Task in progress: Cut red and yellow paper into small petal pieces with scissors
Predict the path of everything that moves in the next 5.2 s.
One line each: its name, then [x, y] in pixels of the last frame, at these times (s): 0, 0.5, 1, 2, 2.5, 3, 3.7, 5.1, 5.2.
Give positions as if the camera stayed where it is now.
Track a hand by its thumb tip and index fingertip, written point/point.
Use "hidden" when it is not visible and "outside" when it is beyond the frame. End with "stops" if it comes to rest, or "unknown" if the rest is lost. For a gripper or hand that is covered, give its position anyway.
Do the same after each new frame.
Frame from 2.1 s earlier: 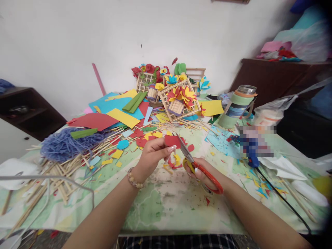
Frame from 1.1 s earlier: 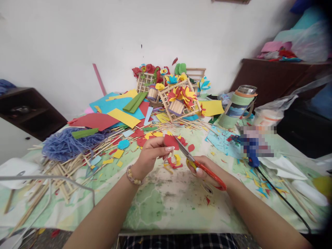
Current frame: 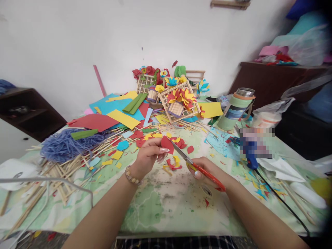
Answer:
scissors with red and yellow handles: [190, 163] [189, 163] [189, 163] [191, 160] [197, 160] [210, 148] [207, 152] [191, 161] [191, 161]
small red paper piece: [168, 145] [172, 148] [172, 150] [174, 153] [189, 186] [191, 157] [191, 160] [174, 140] [174, 140]
left hand: [168, 150]/[164, 154] [172, 155]/[169, 159] [172, 155]/[169, 159] [174, 158]/[168, 162] [189, 192]/[177, 191] [195, 161]/[191, 174] [189, 163]/[183, 170] [176, 141]/[172, 153] [176, 142]/[172, 154]
right hand: [194, 174]/[199, 175] [196, 176]/[193, 176] [197, 175]/[196, 175] [196, 172]/[196, 174] [186, 174]/[189, 177] [194, 149]/[196, 157] [192, 159]/[193, 166] [193, 175]/[186, 175] [193, 174]/[185, 175]

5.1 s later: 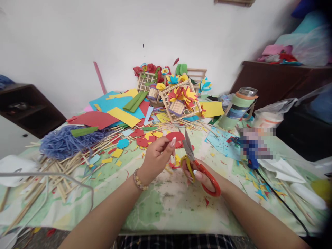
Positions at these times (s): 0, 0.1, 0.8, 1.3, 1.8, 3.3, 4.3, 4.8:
scissors with red and yellow handles: [192, 160] [192, 161] [192, 159] [192, 158] [192, 158] [191, 157] [191, 158] [202, 151]
small red paper piece: [175, 138] [176, 138] [176, 139] [174, 138] [173, 136] [170, 134] [169, 134] [173, 137]
left hand: [178, 140]/[173, 151] [177, 140]/[173, 152] [177, 140]/[173, 153] [176, 139]/[171, 152] [176, 139]/[169, 148] [173, 137]/[168, 141] [172, 136]/[166, 141] [176, 138]/[170, 144]
right hand: [194, 174]/[187, 174] [195, 173]/[186, 174] [194, 169]/[188, 172] [195, 168]/[192, 173] [195, 168]/[194, 171] [194, 169]/[196, 171] [191, 168]/[196, 171] [211, 156]/[194, 167]

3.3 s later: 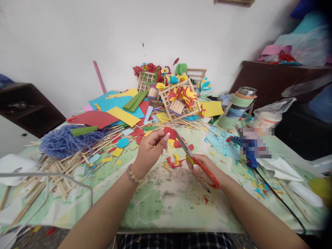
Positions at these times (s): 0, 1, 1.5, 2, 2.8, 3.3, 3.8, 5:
scissors with red and yellow handles: [191, 156] [191, 157] [202, 150] [208, 146] [219, 139] [215, 140] [215, 141] [195, 153]
small red paper piece: [170, 133] [169, 133] [173, 136] [175, 140] hidden hidden hidden hidden
left hand: [173, 136]/[168, 140] [171, 135]/[166, 140] [176, 137]/[170, 143] [176, 143]/[173, 146] [147, 137]/[149, 133] [156, 138]/[158, 132] [153, 132]/[156, 134] [175, 132]/[169, 133]
right hand: [194, 168]/[195, 170] [190, 167]/[196, 170] [210, 155]/[193, 166] unknown

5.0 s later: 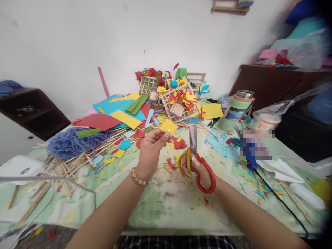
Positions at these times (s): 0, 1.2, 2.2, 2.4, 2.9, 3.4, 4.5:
scissors with red and yellow handles: [194, 154] [189, 161] [190, 160] stops
small yellow paper piece: [169, 127] [179, 138] [179, 137] [180, 139] [179, 139] [177, 139] [177, 141]
left hand: [175, 133]/[169, 135] [186, 144]/[178, 145] [186, 143]/[180, 145] [187, 145]/[182, 145] [180, 139]/[179, 147] [177, 139]/[177, 148] [178, 138]/[175, 150]
right hand: [193, 159]/[186, 170] [187, 168]/[181, 172] [190, 168]/[185, 172] [190, 169]/[185, 171] [190, 168]/[187, 171] [191, 167]/[188, 172] [193, 167]/[192, 172]

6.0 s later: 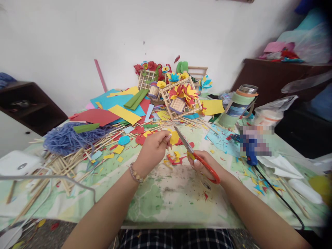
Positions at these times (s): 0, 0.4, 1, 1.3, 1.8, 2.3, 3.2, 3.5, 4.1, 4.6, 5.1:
scissors with red and yellow handles: [192, 153] [198, 153] [204, 148] [204, 150] [211, 149] [188, 158] stops
small yellow paper piece: [174, 137] [189, 180] [188, 155] [187, 158] [191, 156] [171, 129] [176, 132] stops
left hand: [170, 136]/[170, 146] [198, 178]/[181, 182] [194, 158]/[184, 163] [194, 158]/[181, 163] [197, 158]/[186, 163] [176, 130]/[170, 139] [179, 134]/[175, 143] [178, 135]/[174, 144] stops
right hand: [194, 161]/[196, 166] [188, 167]/[193, 172] [191, 148]/[193, 157] [192, 151]/[192, 165] [195, 148]/[196, 157] [189, 164]/[185, 172] stops

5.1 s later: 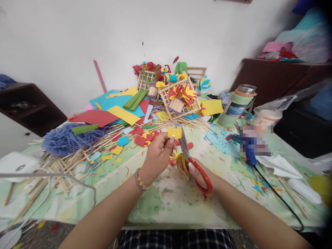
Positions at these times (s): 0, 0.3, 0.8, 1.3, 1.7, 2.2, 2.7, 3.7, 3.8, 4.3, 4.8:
small yellow paper piece: [174, 133] [174, 132] [175, 133] [175, 134] [174, 134] [177, 136] [177, 136] [177, 138] stops
left hand: [176, 136]/[174, 147] [176, 136]/[174, 146] [177, 136]/[175, 146] [177, 136]/[174, 147] [178, 136]/[174, 147] [179, 139]/[175, 149] [177, 139]/[173, 149] [177, 141]/[172, 151] [176, 141]/[172, 152] [175, 141]/[168, 151] [178, 143]/[169, 153]
right hand: [189, 166]/[184, 172] [189, 166]/[184, 172] [189, 165]/[185, 172] [193, 166]/[184, 172] [192, 165]/[185, 171] [194, 168]/[185, 169] [193, 166]/[185, 169] [193, 165]/[186, 169] [193, 166]/[186, 169] [194, 165]/[189, 169] [198, 166]/[188, 169]

